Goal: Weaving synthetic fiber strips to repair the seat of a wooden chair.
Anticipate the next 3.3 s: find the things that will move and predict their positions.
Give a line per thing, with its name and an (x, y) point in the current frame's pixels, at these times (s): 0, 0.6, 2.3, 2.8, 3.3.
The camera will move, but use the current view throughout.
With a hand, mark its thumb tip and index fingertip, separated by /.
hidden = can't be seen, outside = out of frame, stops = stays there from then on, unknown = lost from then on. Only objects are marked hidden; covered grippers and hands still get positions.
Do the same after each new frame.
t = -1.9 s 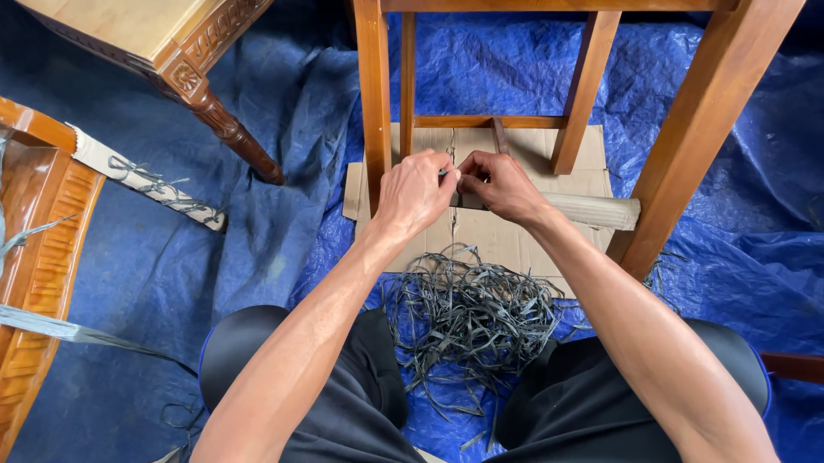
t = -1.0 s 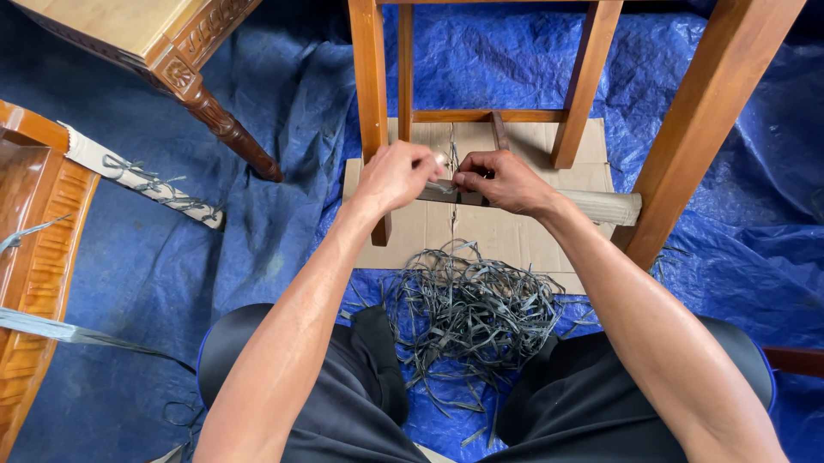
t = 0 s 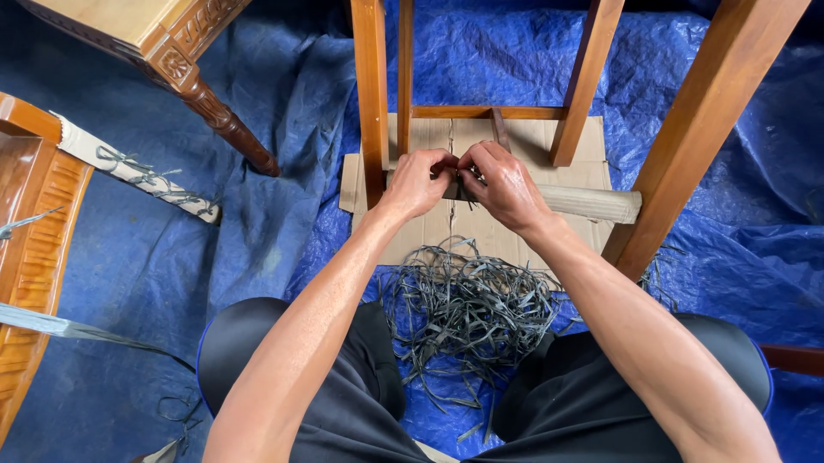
dark grey plastic strip: (458, 172) (460, 177) (479, 195) stops
right hand: (465, 176)/(469, 165) (470, 175)/(473, 169) (754, 398)/(749, 386) (720, 371)/(722, 364) (639, 368)/(645, 353)

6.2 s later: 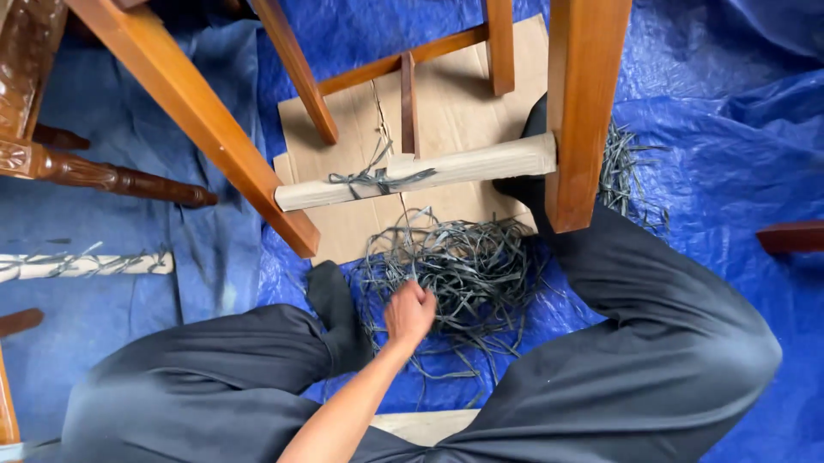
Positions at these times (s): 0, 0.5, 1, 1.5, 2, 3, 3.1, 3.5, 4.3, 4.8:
dark grey plastic strip: (415, 274) (385, 282) (365, 368) (307, 224) (313, 196) (261, 161) (262, 157) (279, 183) (268, 208) (254, 220)
left hand: (431, 294)/(423, 299) (393, 284)/(395, 286) (376, 394)/(375, 390) (224, 222)/(233, 216) (299, 167)/(300, 167) (256, 200)/(252, 188) (267, 196)/(259, 179) (272, 181)/(260, 181) (273, 206)/(270, 206) (270, 206)/(274, 215)

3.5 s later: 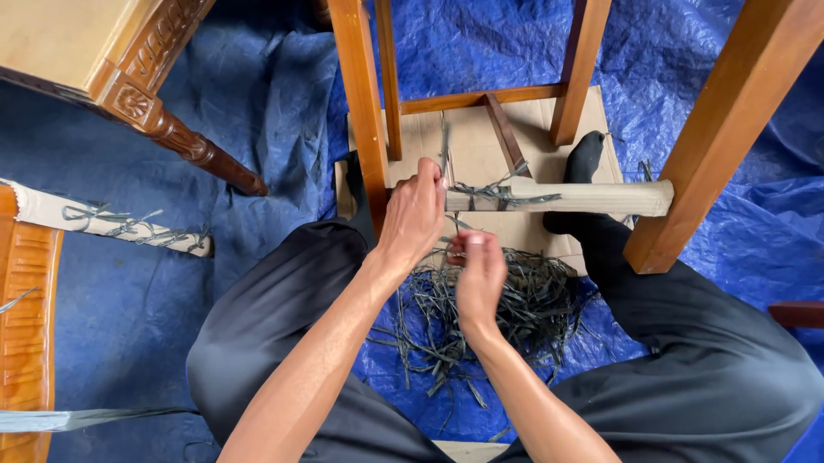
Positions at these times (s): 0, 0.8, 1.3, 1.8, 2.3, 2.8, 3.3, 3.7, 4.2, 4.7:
dark grey plastic strip: (444, 184) (443, 205) (426, 215) (421, 208) (436, 202) (429, 191) (447, 200) (441, 201) (447, 186) (449, 182)
left hand: (444, 181)/(434, 179) (441, 203)/(433, 203) (434, 202)/(431, 212) (431, 205)/(427, 211) (441, 208)/(439, 219) (398, 183)/(414, 179) (439, 201)/(444, 209) (435, 192)/(438, 204) (436, 201)/(434, 203) (425, 201)/(426, 205)
right hand: (475, 234)/(460, 237) (449, 244)/(448, 249) (448, 201)/(432, 185) (434, 205)/(431, 193) (445, 196)/(439, 188) (444, 199)/(445, 204) (450, 201)/(450, 190) (451, 197)/(451, 187) (465, 158)/(463, 154) (451, 166)/(458, 164)

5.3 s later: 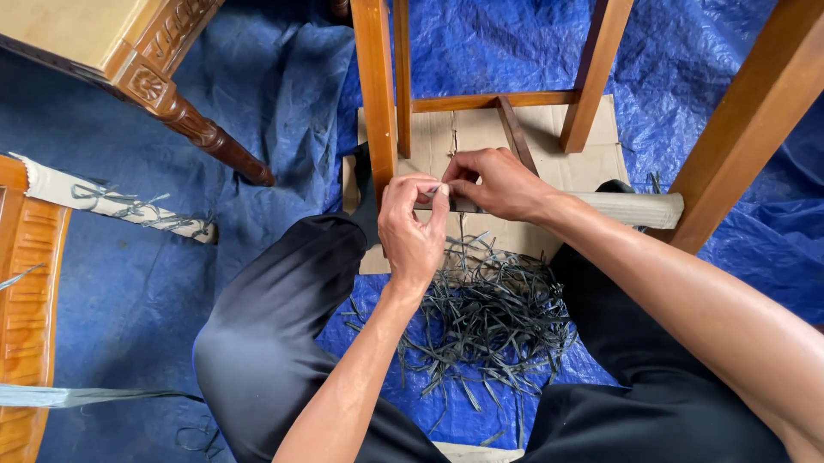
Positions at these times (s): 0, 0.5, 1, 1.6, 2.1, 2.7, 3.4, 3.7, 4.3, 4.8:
dark grey plastic strip: (444, 190) (446, 187) (455, 198) (456, 194) (454, 192) (461, 177) stops
dark grey plastic strip: hidden hidden hidden hidden hidden (405, 290) (460, 305) (482, 189) (441, 202) (431, 197)
left hand: (445, 186)/(436, 188) (429, 187)/(431, 165) (447, 198)/(440, 180) (447, 190)/(441, 188) (433, 208)/(427, 206) (408, 288)/(411, 280) (460, 318)/(455, 311) (469, 209)/(479, 181) (419, 155)/(436, 129) (412, 168)/(427, 141)
right hand: (450, 186)/(451, 182) (451, 191)/(464, 194) (459, 198)/(458, 182) (464, 190)/(470, 179) (478, 175)/(488, 172) (511, 233)/(512, 213) (517, 206)/(521, 195) (493, 192)/(472, 197) (446, 232)/(447, 248) (453, 212)/(446, 206)

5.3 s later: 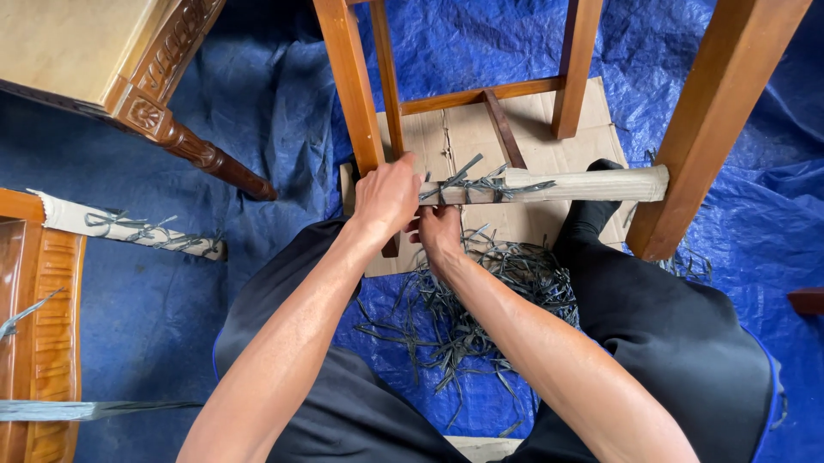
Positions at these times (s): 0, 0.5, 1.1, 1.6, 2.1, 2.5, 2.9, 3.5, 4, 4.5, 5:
dark grey plastic strip: (424, 193) (425, 172) (418, 174) (420, 185) (415, 166) (419, 188) (429, 175) (428, 173) (427, 174) (416, 193) (398, 187)
left hand: (413, 179)/(409, 162) (415, 174)/(414, 164) (415, 171)/(413, 173) (407, 184)/(408, 178) (408, 197)/(413, 187) (412, 193)/(415, 186) (420, 181)/(416, 176) (417, 180)/(413, 170) (417, 182)/(412, 173) (409, 187)/(403, 183) (401, 194)/(395, 187)
right hand: (423, 206)/(409, 207) (419, 204)/(405, 214) (419, 210)/(410, 220) (429, 167)/(431, 187) (424, 127)/(421, 142) (424, 205)/(433, 239) (427, 229)/(442, 215) (410, 225)/(412, 215) (407, 225)/(401, 226) (428, 225)/(442, 234) (397, 172)/(410, 188)

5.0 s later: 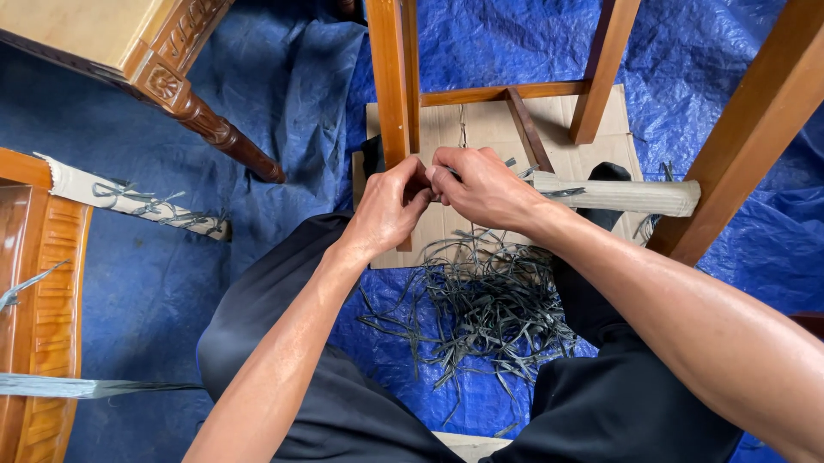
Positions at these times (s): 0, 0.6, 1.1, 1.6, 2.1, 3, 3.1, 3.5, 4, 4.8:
dark grey plastic strip: (429, 183) (421, 172) (430, 176) (432, 153) (435, 156) (430, 173) (427, 176) (441, 195) (442, 181) (443, 184)
left hand: (431, 191)/(425, 183) (432, 180)/(426, 177) (436, 159)/(428, 152) (429, 152)/(424, 157) (429, 175)/(422, 176) (441, 190)/(427, 172) (439, 190)/(426, 168) (430, 180)/(435, 185) (430, 176)/(430, 180) (430, 209)/(423, 213)
right hand: (431, 167)/(440, 185) (435, 190)/(429, 179) (437, 180)/(431, 176) (434, 169)/(439, 184) (434, 168)/(446, 185) (442, 186)/(444, 179) (449, 178)/(441, 168) (450, 183)/(447, 173) (463, 174)/(449, 164) (443, 171)/(448, 170)

